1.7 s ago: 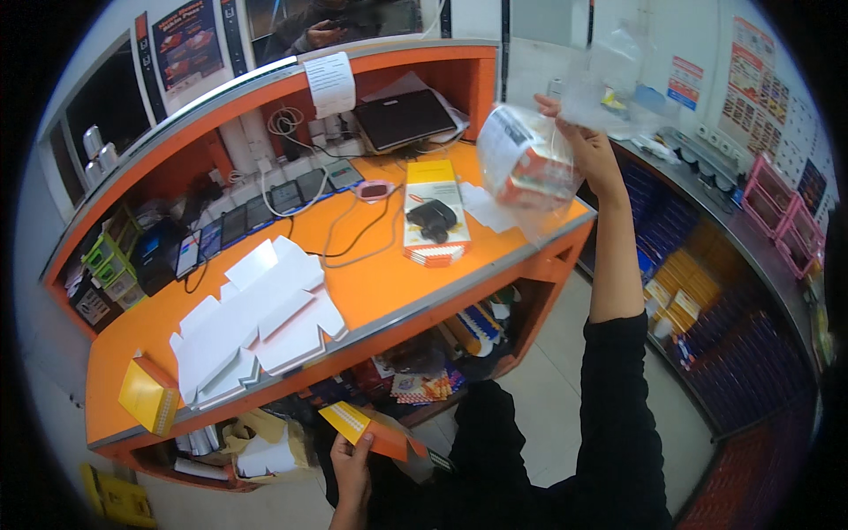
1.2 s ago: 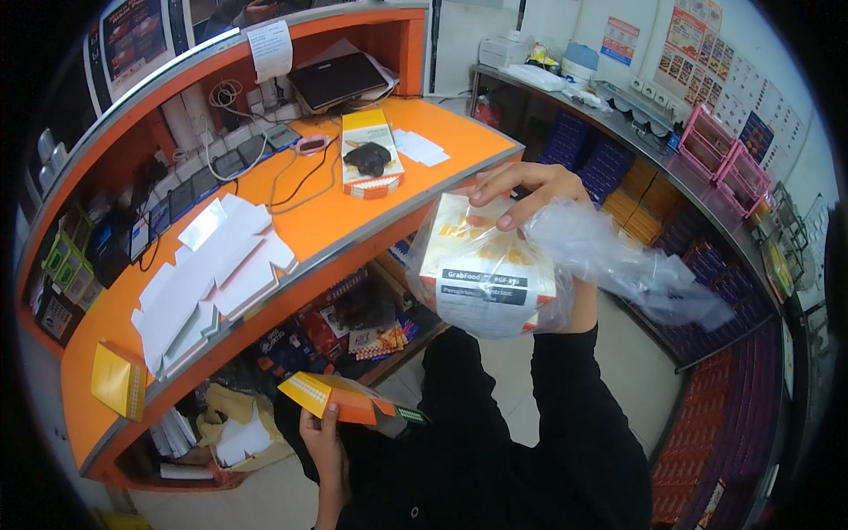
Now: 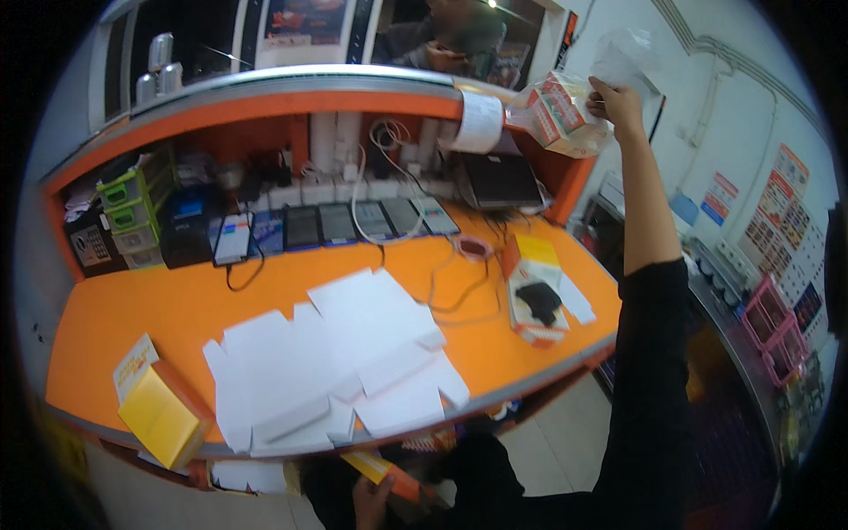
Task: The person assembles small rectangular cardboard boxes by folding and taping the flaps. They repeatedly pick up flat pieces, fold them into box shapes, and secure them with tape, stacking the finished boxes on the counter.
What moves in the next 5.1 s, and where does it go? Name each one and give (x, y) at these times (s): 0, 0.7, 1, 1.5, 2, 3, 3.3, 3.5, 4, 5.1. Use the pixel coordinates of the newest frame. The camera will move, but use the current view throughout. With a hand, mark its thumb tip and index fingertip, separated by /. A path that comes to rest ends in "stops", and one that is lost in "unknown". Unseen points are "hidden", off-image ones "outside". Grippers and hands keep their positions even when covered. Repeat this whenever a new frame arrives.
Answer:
food box in clear plastic bag: (562, 113) (510, 77) (523, 98) hidden hidden hidden hidden hidden hidden hidden
yellow, orange and white cardboard box: (387, 474) (402, 479) (405, 472) (416, 503) (433, 517) (420, 520) outside (424, 501) outside (426, 513)
left hand: (386, 476)/(389, 470) (384, 463)/(381, 468) (392, 464)/(389, 458) (463, 524)/(462, 505) (463, 505)/(441, 482) outside/(488, 528) outside/(449, 506) (450, 507)/(422, 477) outside/(399, 505) (444, 506)/(440, 490)
right hand: (590, 77)/(589, 91) (525, 74)/(540, 51) (500, 491)/(463, 474) (476, 495)/(455, 488) (498, 509)/(501, 503) (570, 502)/(490, 480) (498, 508)/(486, 492) (480, 513)/(473, 505) (475, 503)/(474, 497) (474, 500)/(465, 480)

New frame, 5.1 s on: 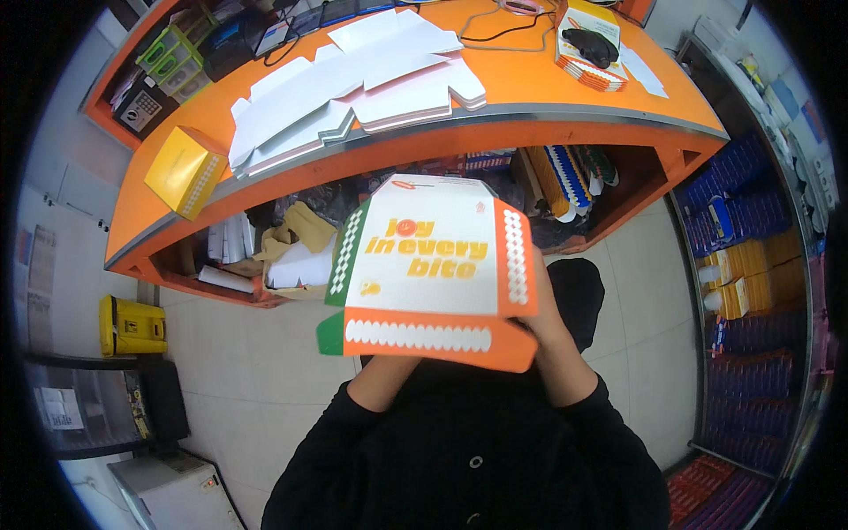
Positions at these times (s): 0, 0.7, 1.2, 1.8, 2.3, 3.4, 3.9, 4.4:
yellow, orange and white cardboard box: (431, 265) (401, 297) (406, 224) (462, 247) (432, 272) (452, 269) (377, 309) (363, 303)
left hand: (456, 263)/(456, 242) (421, 266)/(426, 236) (438, 268)/(433, 253) (424, 261)/(425, 252) (456, 273)/(454, 261) (450, 326)/(456, 288) (427, 277)/(432, 263) (442, 282)/(439, 258)
right hand: (490, 257)/(484, 227) (468, 261)/(465, 250) (454, 294)/(447, 248) (486, 269)/(482, 257) (471, 264)/(473, 255) (497, 271)/(498, 270) (464, 288)/(468, 274) (463, 277)/(458, 263)

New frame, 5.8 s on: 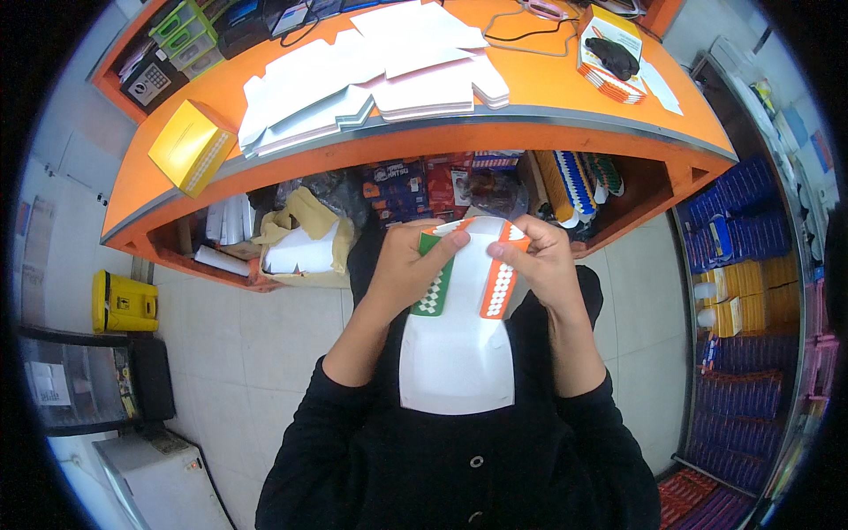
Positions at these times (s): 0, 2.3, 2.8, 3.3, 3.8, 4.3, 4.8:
yellow, orange and white cardboard box: (460, 311) (475, 71) (468, 54) (482, 52) (632, 7) (612, 59) (617, 29)
small black device: (612, 57) (686, 99) (692, 103) stops
left hand: (465, 240)/(458, 247) (621, 173)/(611, 104) (618, 145)/(611, 101) (606, 151)/(611, 96) (611, 157)/(612, 97) (638, 141)/(614, 80) (629, 126)/(624, 90)
right hand: (492, 250)/(487, 238) (679, 100)/(694, 98) (520, 120)/(520, 70) (514, 122)/(509, 73) (645, 36)/(640, 33) (626, 80)/(620, 74) (240, 123)/(221, 99)

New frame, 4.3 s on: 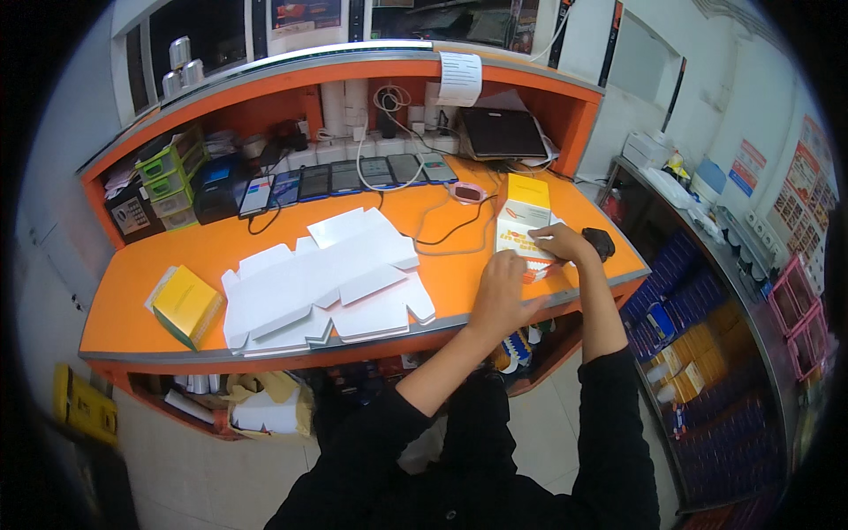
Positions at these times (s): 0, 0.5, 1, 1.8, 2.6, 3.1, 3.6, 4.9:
yellow, orange and white cardboard box: (184, 306) (184, 306) (207, 246) (494, 183) (532, 218) stops
small black device: (599, 242) (599, 242) (599, 242) (599, 242) (599, 242) (599, 242) (571, 214) (528, 232)
left hand: (547, 308)/(524, 259) (544, 286)/(536, 256) (533, 303)/(530, 268) (524, 299)/(524, 261) (533, 317)/(530, 267) (532, 316)/(528, 265) (536, 313)/(530, 264) (232, 183)/(230, 178)
right hand: (539, 244)/(534, 238) (228, 325)/(209, 297) (267, 267)/(227, 174) (491, 193)/(520, 206) (549, 238)/(548, 230) (536, 211)/(541, 204) (568, 219)/(574, 200) (351, 304)/(361, 287)

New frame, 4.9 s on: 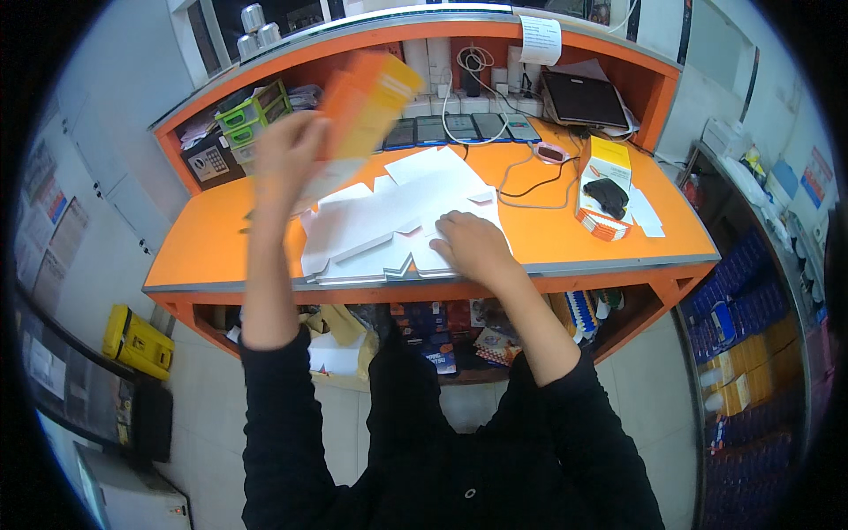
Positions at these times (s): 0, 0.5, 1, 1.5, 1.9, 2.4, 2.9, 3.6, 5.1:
yellow, orange and white cardboard box blank: (342, 136) (404, 358) (451, 368) (453, 371) (478, 353) (507, 335) (478, 345) (436, 384) (409, 402)
left hand: (324, 119)/(321, 116) (397, 380)/(397, 340) (432, 380)/(430, 374) (460, 386)/(457, 379) (496, 378)/(495, 366) (511, 381)/(510, 348) (486, 393)/(486, 382) (472, 396)/(468, 382) (464, 397)/(450, 373)
right hand: (431, 244)/(442, 230) (437, 386)/(424, 359) (470, 394)/(467, 378) (473, 388)/(474, 379) (504, 378)/(504, 367) (510, 380)/(521, 348) (511, 384)/(514, 374) (477, 397)/(475, 387) (487, 398)/(488, 393)

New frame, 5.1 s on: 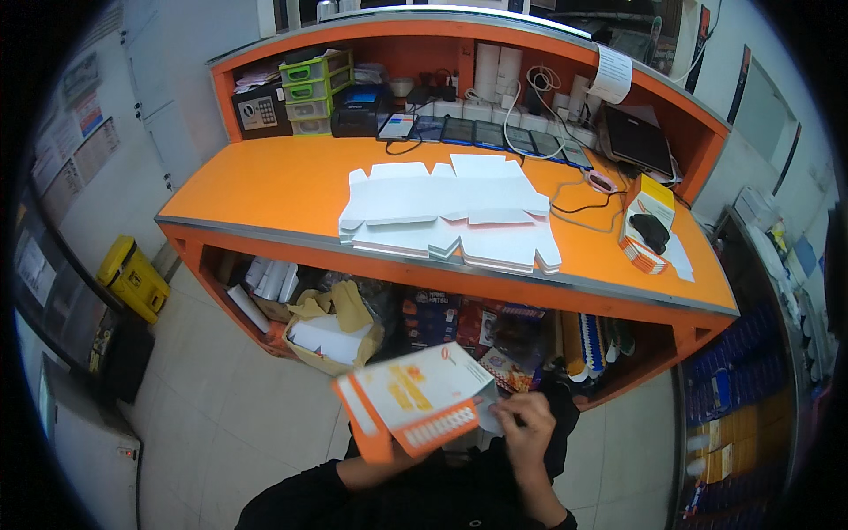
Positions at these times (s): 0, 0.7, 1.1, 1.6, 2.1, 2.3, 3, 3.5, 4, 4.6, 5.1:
yellow, orange and white cardboard box blank: (416, 397) (419, 417) (424, 396) (448, 415) (426, 388) (431, 410) (425, 382) (491, 401) (481, 381) (451, 397) (441, 402)
left hand: (477, 403)/(466, 376) (470, 425)/(457, 392) (452, 431)/(460, 402) (475, 428)/(475, 401) (470, 410)/(473, 404) (473, 409)/(475, 398) (458, 407)/(460, 397) (421, 388)/(429, 383) (440, 399)/(435, 391) (456, 406)/(463, 394) (457, 409)/(454, 395)
right hand: (498, 409)/(502, 404) (492, 412)/(494, 403) (485, 414)/(477, 388) (508, 399)/(508, 386) (486, 412)/(488, 403) (489, 410)/(491, 403) (464, 430)/(457, 401) (480, 422)/(469, 401) (472, 422)/(467, 404) (480, 405)/(488, 397) (478, 407)/(491, 403)

